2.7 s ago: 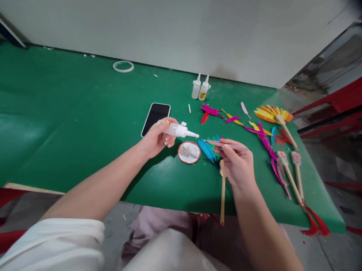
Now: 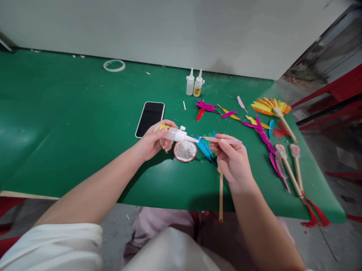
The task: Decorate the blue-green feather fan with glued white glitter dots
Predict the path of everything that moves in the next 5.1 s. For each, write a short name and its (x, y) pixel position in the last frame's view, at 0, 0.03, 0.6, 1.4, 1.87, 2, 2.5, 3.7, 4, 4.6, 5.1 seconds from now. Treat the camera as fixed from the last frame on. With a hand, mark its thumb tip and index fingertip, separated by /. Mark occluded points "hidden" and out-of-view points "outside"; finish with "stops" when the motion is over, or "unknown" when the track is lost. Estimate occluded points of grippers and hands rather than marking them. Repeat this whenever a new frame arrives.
white glue bottle with yellow label: (175, 134) (175, 134) (172, 131) (178, 111) (239, 128) (235, 128) (237, 138) (236, 145) (236, 144) (237, 141) (216, 116)
pink tweezers: (222, 140) (222, 140) (222, 141) (275, 144) (261, 150) (257, 148) (255, 148) (258, 150) (260, 150) (262, 149) (273, 143)
left hand: (169, 129)/(176, 129) (169, 129)/(176, 129) (165, 125)/(173, 126) (197, 126)/(190, 120) (236, 138)/(244, 131) (231, 138)/(240, 132) (233, 148)/(234, 142) (234, 155)/(232, 151) (234, 155)/(231, 150) (236, 151)/(238, 147) (227, 131)/(224, 122)
right hand: (219, 139)/(217, 137) (219, 139)/(218, 137) (218, 141)/(217, 139) (267, 143)/(263, 141) (252, 148)/(246, 149) (250, 148)/(245, 148) (248, 148)/(243, 148) (250, 150)/(245, 150) (253, 150)/(247, 148) (255, 148)/(249, 149) (264, 141)/(259, 140)

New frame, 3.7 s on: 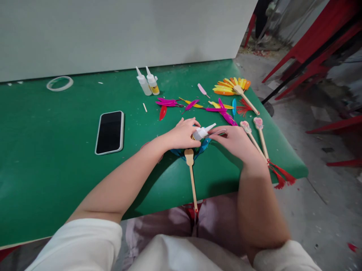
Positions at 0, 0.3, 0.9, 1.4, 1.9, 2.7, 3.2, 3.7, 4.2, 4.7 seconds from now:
white glue bottle with yellow label: (200, 134) (200, 133) (198, 131) (161, 113) (122, 130) (90, 137) stops
pink tweezers: (218, 133) (220, 133) (221, 132) (226, 123) (214, 120) (163, 147) (165, 146) (156, 156) stops
left hand: (199, 144)/(199, 141) (199, 144)/(197, 141) (198, 141)/(201, 135) (175, 125)/(174, 116) (124, 134)/(128, 128) (66, 117)/(98, 131) (58, 120)/(109, 127) (54, 120)/(110, 126) (54, 120)/(111, 126) (57, 120)/(112, 124)
right hand: (211, 135)/(208, 136) (213, 135)/(209, 134) (215, 133)/(211, 135) (219, 124)/(215, 124) (208, 121)/(206, 118) (157, 151)/(154, 152) (158, 148)/(157, 153) (152, 159)/(155, 160) (154, 159)/(157, 161) (154, 160)/(157, 162)

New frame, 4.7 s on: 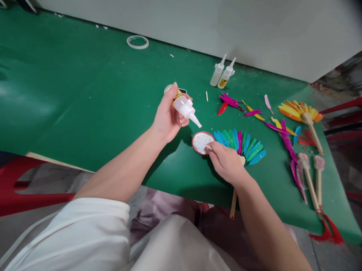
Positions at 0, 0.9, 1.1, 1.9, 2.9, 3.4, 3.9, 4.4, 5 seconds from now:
white glue bottle with yellow label: (182, 105) (182, 105) (182, 105) (185, 112) (182, 110) (182, 108) (183, 109) (183, 109) (196, 125)
pink tweezers: (210, 148) (216, 143) (217, 143) (240, 145) (237, 145) (225, 148) (221, 149) (223, 149) (239, 143)
left hand: (181, 79)/(195, 101) (165, 74)/(189, 102) (166, 74)/(190, 101) (177, 83)/(187, 113) (179, 82)/(183, 109) (170, 78)/(188, 109) (168, 79)/(188, 107) (176, 80)/(189, 110) (205, 104)/(205, 125)
right hand: (209, 151)/(207, 153) (214, 146)/(211, 150) (214, 146)/(211, 150) (236, 139)/(225, 147) (229, 142)/(224, 144) (217, 147)/(214, 147) (214, 148)/(211, 149) (216, 148)/(214, 148) (228, 141)/(228, 141)

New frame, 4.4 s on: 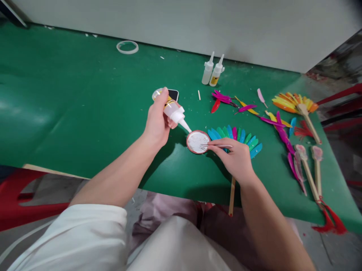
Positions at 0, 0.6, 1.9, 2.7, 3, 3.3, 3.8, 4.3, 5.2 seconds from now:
white glue bottle with yellow label: (172, 109) (187, 125) (187, 122) (188, 119) (188, 120) (189, 120) (190, 118) (190, 118) (193, 120)
pink tweezers: (217, 146) (232, 139) (233, 139) (229, 141) (229, 142) (230, 141) (234, 139) (236, 137) (245, 134)
left hand: (160, 81)/(179, 110) (193, 102)/(196, 124) (190, 100)/(195, 121) (189, 99)/(192, 120) (189, 99)/(192, 121) (189, 99)/(192, 120) (189, 100)/(193, 117) (190, 101)/(194, 118) (192, 102)/(196, 120)
right hand: (210, 146)/(208, 146) (221, 138)/(221, 139) (225, 137)/(225, 136) (221, 140)/(221, 140) (221, 140)/(220, 140) (222, 140)/(221, 140) (227, 136)/(226, 137) (230, 134)/(230, 134) (242, 130)/(242, 130)

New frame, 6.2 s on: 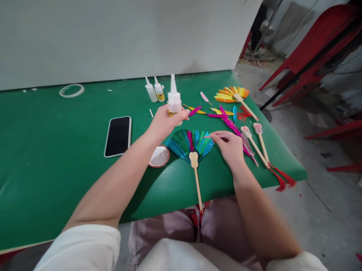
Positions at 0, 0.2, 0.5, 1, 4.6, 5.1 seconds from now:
white glue bottle with yellow label: (174, 102) (190, 118) (195, 133) (197, 137) (109, 144) (113, 143)
left hand: (189, 111)/(185, 116) (199, 128)/(196, 129) (197, 144)/(197, 139) (199, 148)/(199, 141) (86, 122)/(113, 140) (100, 124)/(117, 140)

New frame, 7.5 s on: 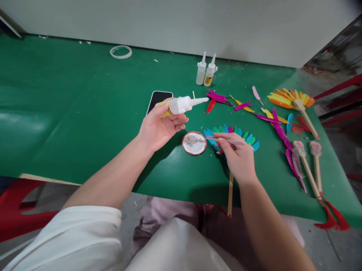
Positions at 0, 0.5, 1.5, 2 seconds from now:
white glue bottle with yellow label: (178, 106) (179, 105) (181, 109) (187, 118)
pink tweezers: (225, 141) (213, 147) (211, 149) (250, 138)
left hand: (168, 98)/(177, 106) (174, 108)/(180, 101) (178, 110)/(180, 105) (183, 121)/(187, 113)
right hand: (219, 138)/(213, 136) (207, 146)/(202, 145) (205, 147)/(199, 147) (245, 136)/(243, 134)

